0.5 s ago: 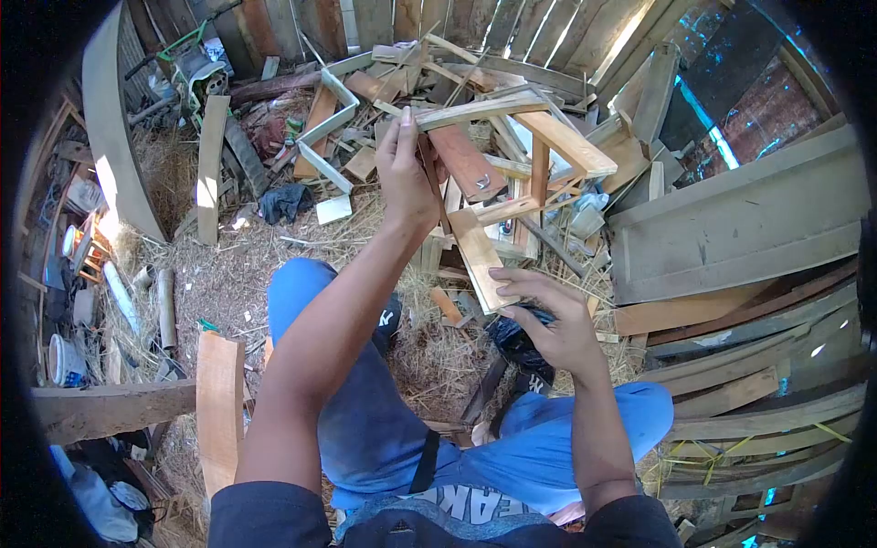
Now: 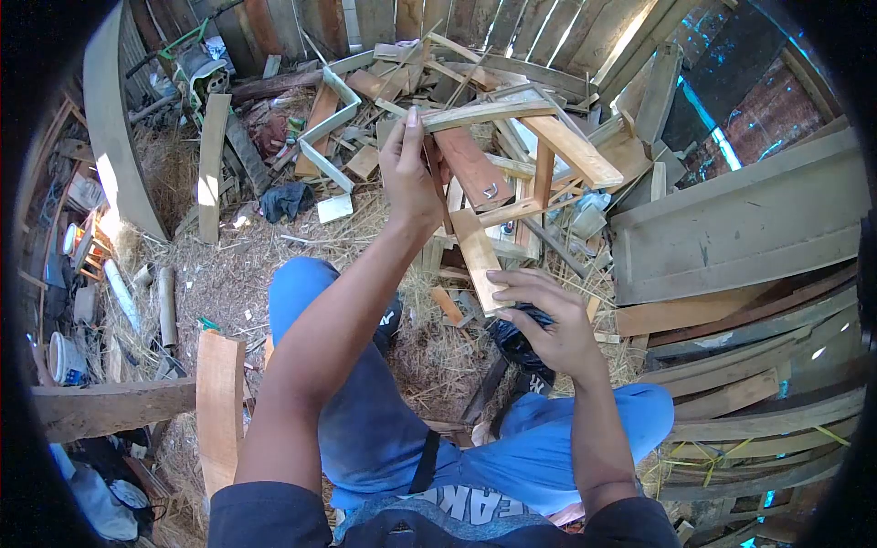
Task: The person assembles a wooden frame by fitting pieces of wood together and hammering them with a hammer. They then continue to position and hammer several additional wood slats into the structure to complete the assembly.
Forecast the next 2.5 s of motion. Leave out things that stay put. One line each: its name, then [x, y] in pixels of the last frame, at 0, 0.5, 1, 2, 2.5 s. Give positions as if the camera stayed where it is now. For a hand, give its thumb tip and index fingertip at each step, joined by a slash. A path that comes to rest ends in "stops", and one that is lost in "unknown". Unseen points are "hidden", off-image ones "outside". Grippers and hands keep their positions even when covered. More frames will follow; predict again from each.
partly assembled wooden frame: [514, 155] [508, 149] [499, 147] [503, 200] [493, 233]
short pale wood slat: [480, 262] [529, 241] [545, 237] [507, 256] [495, 275]
left hand: [411, 108]/[438, 116] [401, 111]/[429, 107] [385, 107]/[419, 111] [438, 139]/[457, 145] [458, 170]/[470, 181]
right hand: [506, 312]/[503, 292] [542, 283]/[548, 266] [562, 280]/[567, 265] [512, 277]/[514, 272] [502, 283]/[496, 287]

